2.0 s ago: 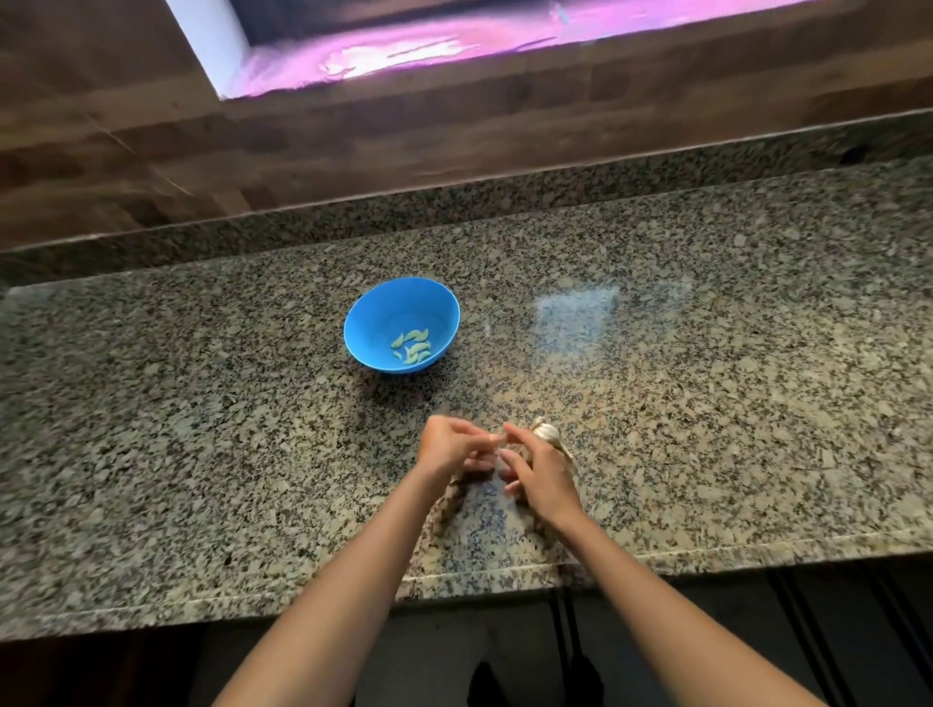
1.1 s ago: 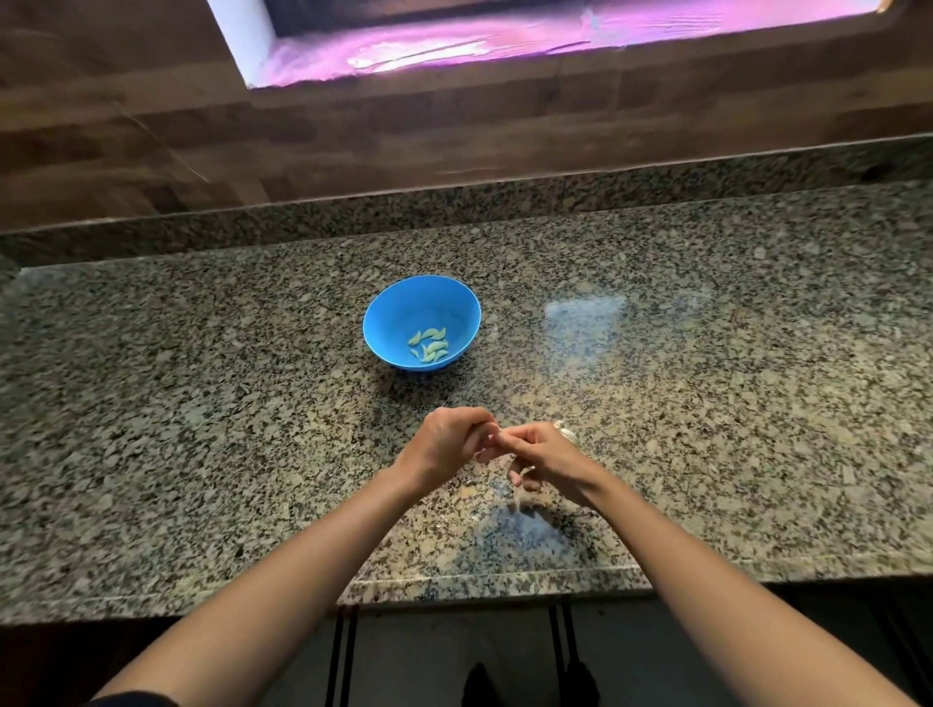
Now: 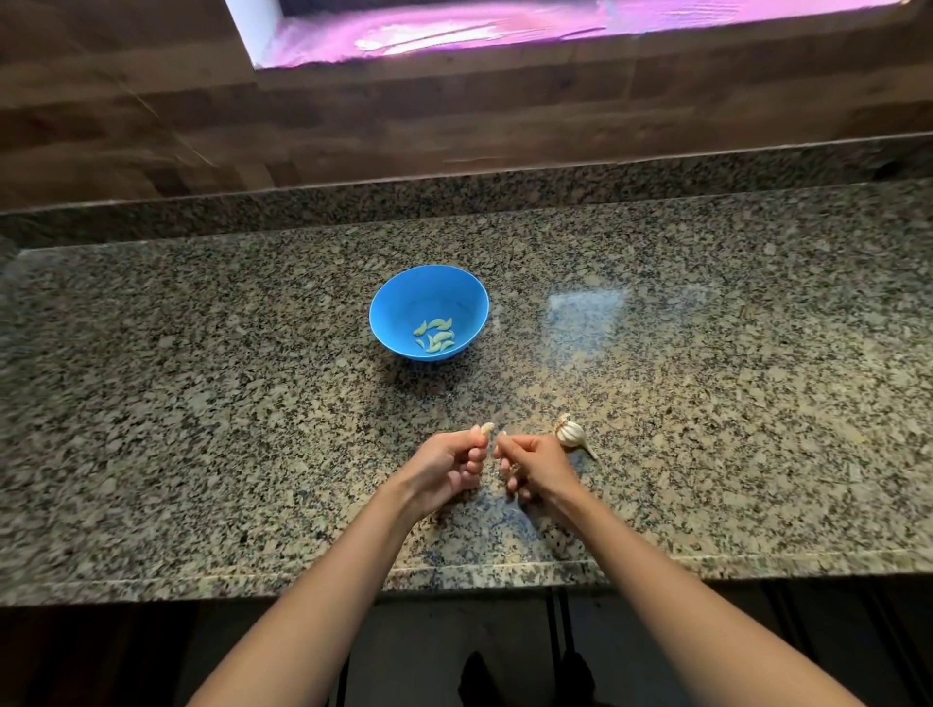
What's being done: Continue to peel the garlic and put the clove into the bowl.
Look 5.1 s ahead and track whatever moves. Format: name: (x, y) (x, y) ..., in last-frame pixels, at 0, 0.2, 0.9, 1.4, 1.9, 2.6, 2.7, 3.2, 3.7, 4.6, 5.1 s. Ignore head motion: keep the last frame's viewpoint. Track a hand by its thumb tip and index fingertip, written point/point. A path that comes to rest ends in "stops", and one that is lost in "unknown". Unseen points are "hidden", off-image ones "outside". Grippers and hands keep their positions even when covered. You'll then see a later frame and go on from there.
garlic clove: (485, 429) (481, 438) (492, 443) (501, 446) (499, 449) (425, 453) stops
garlic skin pieces: hidden hidden hidden hidden (492, 483) (507, 486) (509, 487) (520, 489) (577, 477) (611, 480) (572, 481)
left hand: (483, 435)/(487, 441) (474, 438)/(481, 458) (485, 443)/(485, 452) (480, 451)/(479, 443) (494, 445)/(492, 433) (525, 466)/(524, 441) (512, 501)/(523, 465) (503, 472)/(509, 456) (507, 471)/(488, 426) (515, 529)/(551, 515) (527, 430)/(532, 422)
right hand: (494, 439)/(492, 457) (502, 451)/(496, 443) (490, 443)/(489, 453) (492, 463)/(499, 460) (504, 447)/(496, 450) (543, 446)/(535, 450) (545, 448)/(537, 452) (507, 476)/(496, 479) (575, 464)/(571, 462) (609, 469)/(604, 467) (569, 468)/(564, 465)

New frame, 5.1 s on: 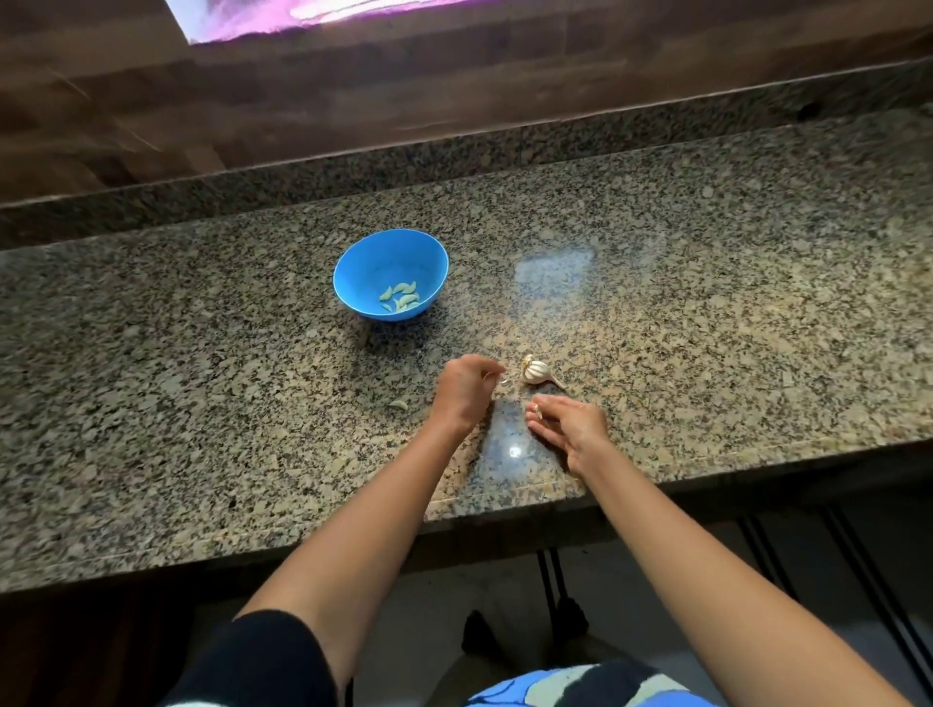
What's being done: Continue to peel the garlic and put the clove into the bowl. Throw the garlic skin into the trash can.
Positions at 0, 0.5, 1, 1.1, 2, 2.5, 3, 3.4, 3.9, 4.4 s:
garlic skin pieces: (538, 413) (548, 399) (373, 461) (305, 511) outside outside outside hidden hidden hidden
left hand: (494, 374)/(499, 366) (487, 434)/(496, 428) (327, 485)/(327, 479) (248, 538)/(244, 534) outside outside outside outside outside (414, 398)/(404, 382)
right hand: (535, 402)/(531, 402) (547, 394)/(546, 394) (369, 457)/(365, 458) (303, 505)/(301, 505) outside outside outside outside outside (443, 389)/(438, 379)

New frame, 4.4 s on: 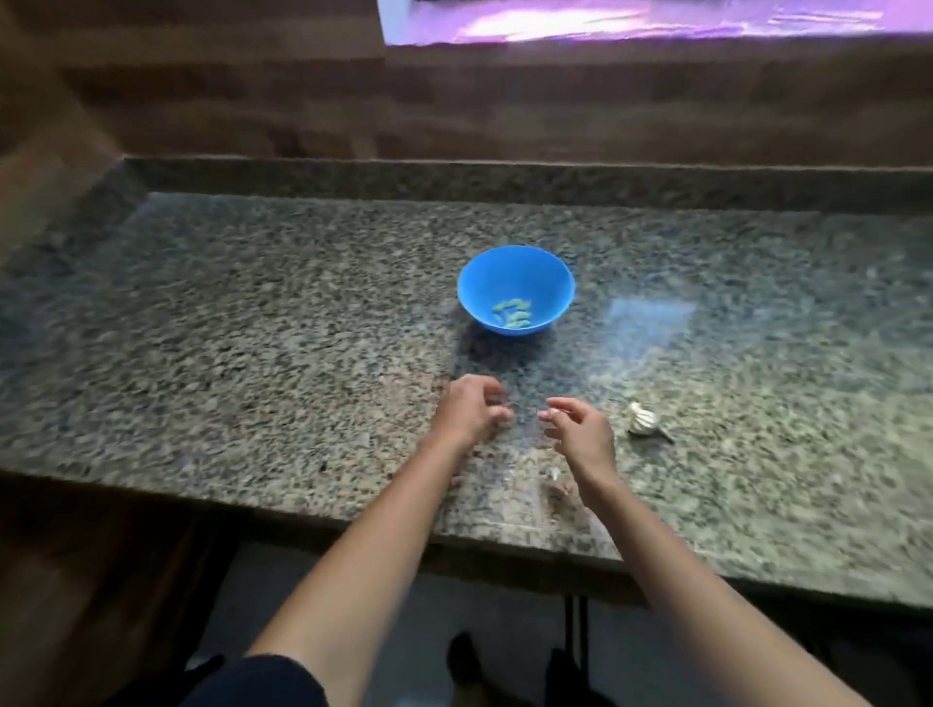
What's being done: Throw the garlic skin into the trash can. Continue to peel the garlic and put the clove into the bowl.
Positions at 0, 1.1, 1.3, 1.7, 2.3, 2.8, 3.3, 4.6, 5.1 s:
garlic bulb: (643, 421) (657, 416) (619, 392) (585, 395) (586, 405) (616, 423) (618, 414) stops
left hand: (509, 416)/(502, 397) (657, 430)/(662, 403) (619, 406)/(620, 363) (588, 393)/(581, 379) (576, 393)/(573, 393) (545, 418)/(543, 420) (539, 415)/(538, 406) (526, 405)/(526, 414) (530, 423)/(531, 429)
right hand: (544, 415)/(540, 403) (667, 414)/(653, 416) (623, 409)/(621, 395) (601, 390)/(599, 377) (584, 404)/(579, 392) (623, 408)/(623, 411) (574, 427)/(566, 429) (536, 412)/(528, 420) (542, 428)/(552, 438)

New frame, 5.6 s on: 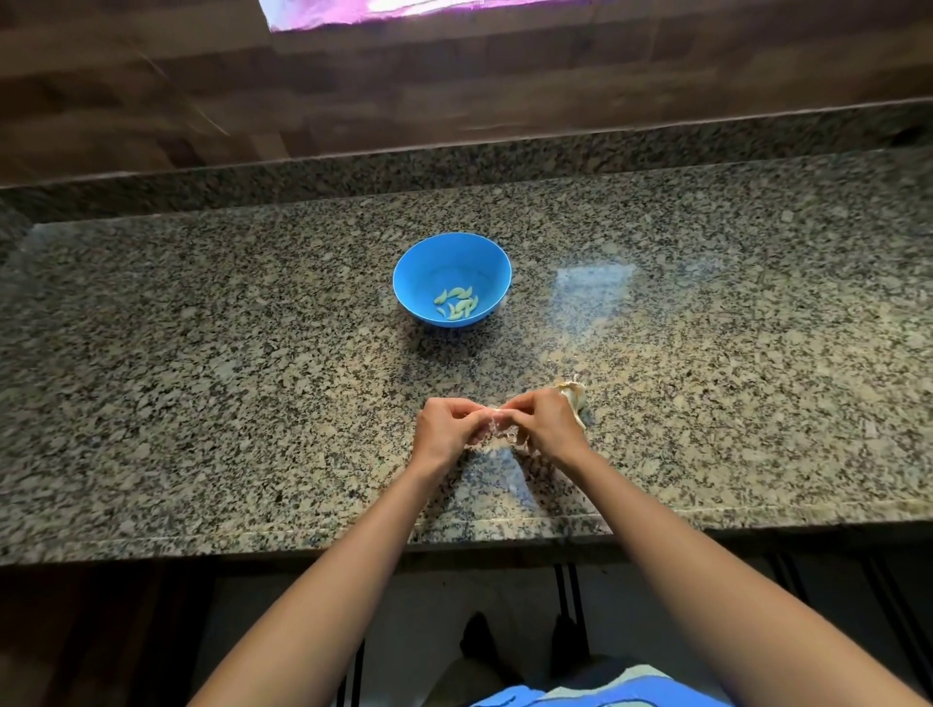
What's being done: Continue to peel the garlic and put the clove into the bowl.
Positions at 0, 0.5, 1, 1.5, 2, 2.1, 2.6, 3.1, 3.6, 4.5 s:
garlic clove: (494, 414) (507, 405) (510, 407) (495, 417) (500, 407) (500, 404) (510, 407) (514, 407) (499, 407) (492, 408)
left hand: (500, 410)/(495, 418) (483, 417)/(493, 404) (505, 414)/(504, 403) (491, 422)/(487, 408) (492, 415)/(494, 406) (491, 414)/(491, 404) (503, 412)/(503, 402) (517, 417)/(513, 404) (494, 410)/(491, 403) (487, 404)/(492, 419)
right hand: (498, 413)/(495, 417) (510, 408)/(500, 412) (512, 397)/(506, 411) (508, 427)/(521, 433) (502, 416)/(492, 416) (506, 410)/(499, 412) (514, 411)/(506, 411) (515, 417)/(508, 412) (525, 407)/(520, 428) (495, 410)/(493, 425)

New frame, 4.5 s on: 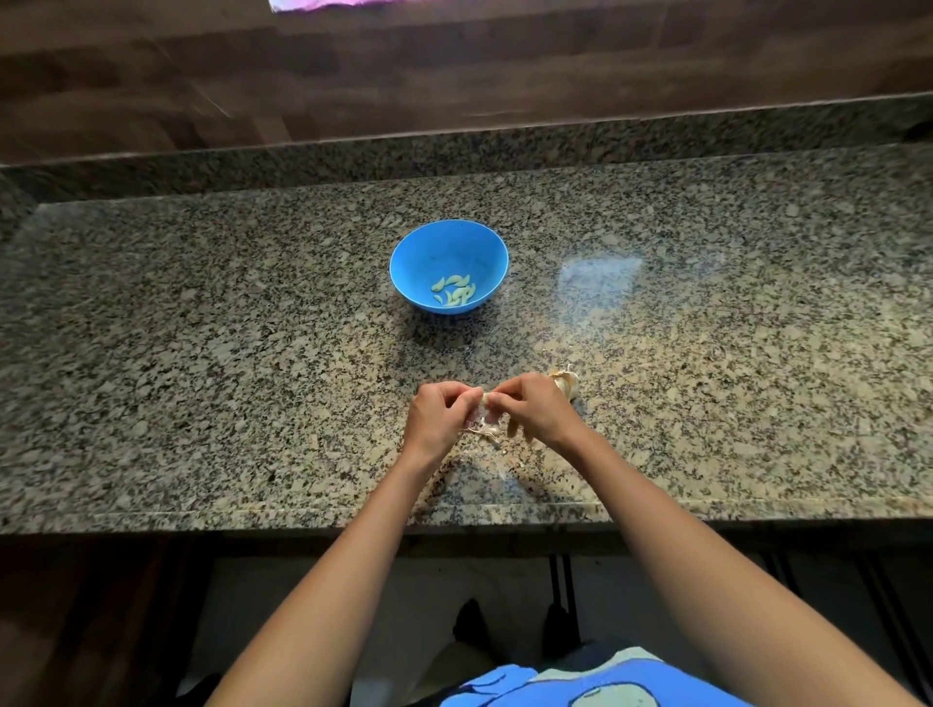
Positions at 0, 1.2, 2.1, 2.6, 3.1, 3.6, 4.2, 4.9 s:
garlic clove: (484, 395) (480, 386) (485, 395) (488, 392) (474, 390) (397, 381) stops
garlic skin pieces: (487, 429) (487, 429) (487, 429) (487, 429) (487, 429) (487, 429) (506, 417) (517, 422)
left hand: (479, 391)/(483, 405) (474, 394)/(477, 384) (481, 394)/(476, 387) (495, 406)/(485, 380) (477, 405)/(475, 389) (395, 384)/(394, 372) (489, 441)/(513, 412) (502, 402)/(499, 369)
right hand: (487, 396)/(484, 412) (479, 394)/(479, 388) (488, 394)/(489, 382) (490, 392)/(486, 393) (509, 384)/(502, 391) (519, 397)/(515, 399) (538, 400)/(526, 391) (496, 398)/(492, 392)

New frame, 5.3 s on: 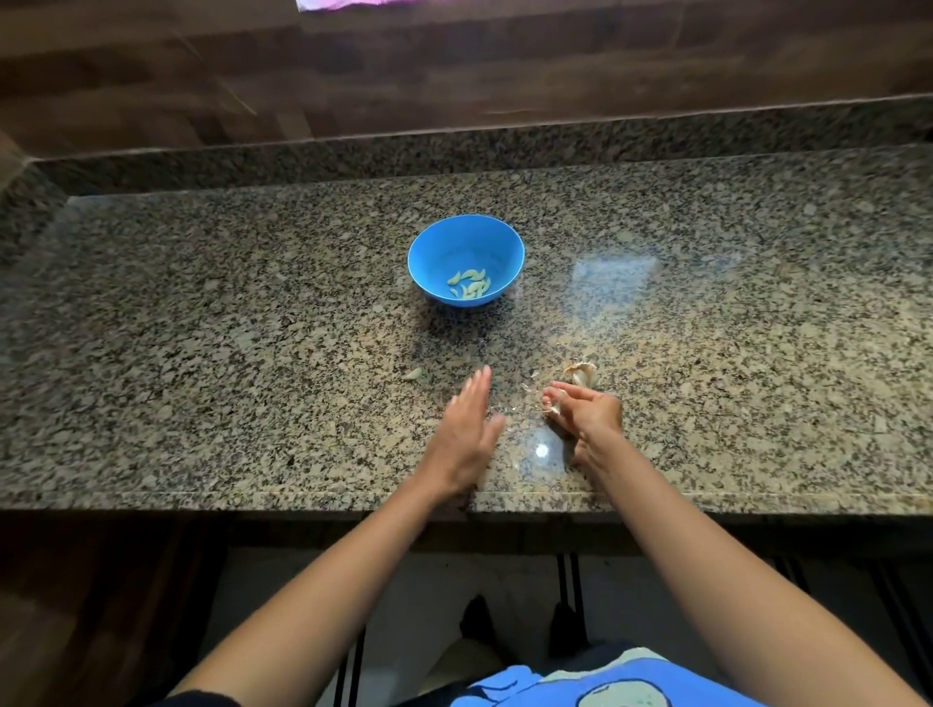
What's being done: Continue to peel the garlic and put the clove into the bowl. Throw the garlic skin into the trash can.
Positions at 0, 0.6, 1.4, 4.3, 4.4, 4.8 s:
garlic skin pieces: (553, 404) (581, 410) (449, 424) hidden hidden hidden
left hand: (506, 410)/(488, 362) (520, 431)/(545, 409) (405, 428)/(409, 424) unknown
right hand: (548, 393)/(548, 388) (577, 397)/(579, 393) (440, 419)/(441, 414) outside outside (10, 692)/outside

